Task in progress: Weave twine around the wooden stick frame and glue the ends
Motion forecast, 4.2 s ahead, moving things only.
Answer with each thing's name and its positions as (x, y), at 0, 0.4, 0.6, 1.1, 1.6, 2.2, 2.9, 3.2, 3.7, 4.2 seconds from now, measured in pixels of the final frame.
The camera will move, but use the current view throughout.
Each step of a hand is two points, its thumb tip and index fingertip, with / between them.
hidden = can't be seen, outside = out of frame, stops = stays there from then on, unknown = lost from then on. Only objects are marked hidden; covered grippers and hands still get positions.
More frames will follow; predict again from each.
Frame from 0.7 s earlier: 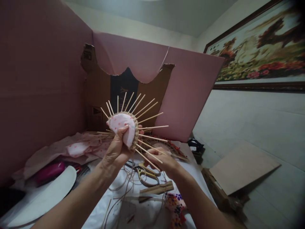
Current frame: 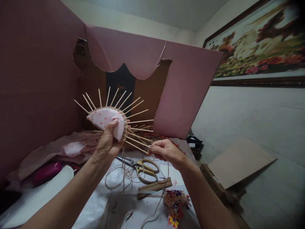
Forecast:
semicircular wooden stick frame with dotted fabric: (108, 122) (109, 122) (116, 124) (111, 123) (110, 121) (120, 125) (108, 123) (111, 122) (116, 122) (125, 127)
jute twine: (141, 151) (140, 148) (131, 156) (141, 149) (146, 142) (133, 158) (134, 155) (133, 155) (142, 145) (148, 142)
left hand: (119, 123)/(119, 117) (123, 124)/(121, 119) (129, 125)/(128, 122) (121, 122)/(124, 117) (116, 119)/(123, 115) (126, 123)/(133, 120) (115, 120)/(119, 118) (120, 120)/(124, 119) (126, 121)/(130, 121) (141, 134)/(139, 130)
right hand: (149, 146)/(149, 155) (144, 151)/(148, 165) (131, 164)/(130, 174) (145, 153)/(145, 164) (152, 144)/(154, 152) (135, 155)/(135, 161) (135, 160)/(136, 167) (132, 160)/(132, 169) (149, 141)/(144, 147) (153, 137)/(147, 137)

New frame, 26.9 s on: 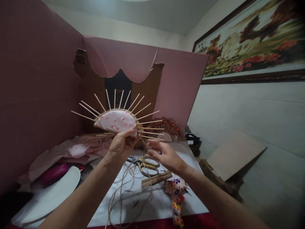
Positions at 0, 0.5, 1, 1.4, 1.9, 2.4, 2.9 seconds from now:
semicircular wooden stick frame with dotted fabric: (117, 122) (107, 140) (103, 148) (108, 149) (111, 151) stops
jute twine: (130, 173) (126, 183) (126, 182) (131, 181) (132, 182) stops
left hand: (136, 128)/(135, 123) (129, 145)/(126, 144) (126, 153)/(124, 151) (129, 156)/(128, 152) (130, 158)/(130, 156) (130, 161)/(131, 159) (130, 161)/(129, 159)
right hand: (146, 150)/(147, 143) (137, 161)/(133, 170) (134, 169)/(134, 174) (137, 168)/(137, 171) (138, 169)/(139, 170) stops

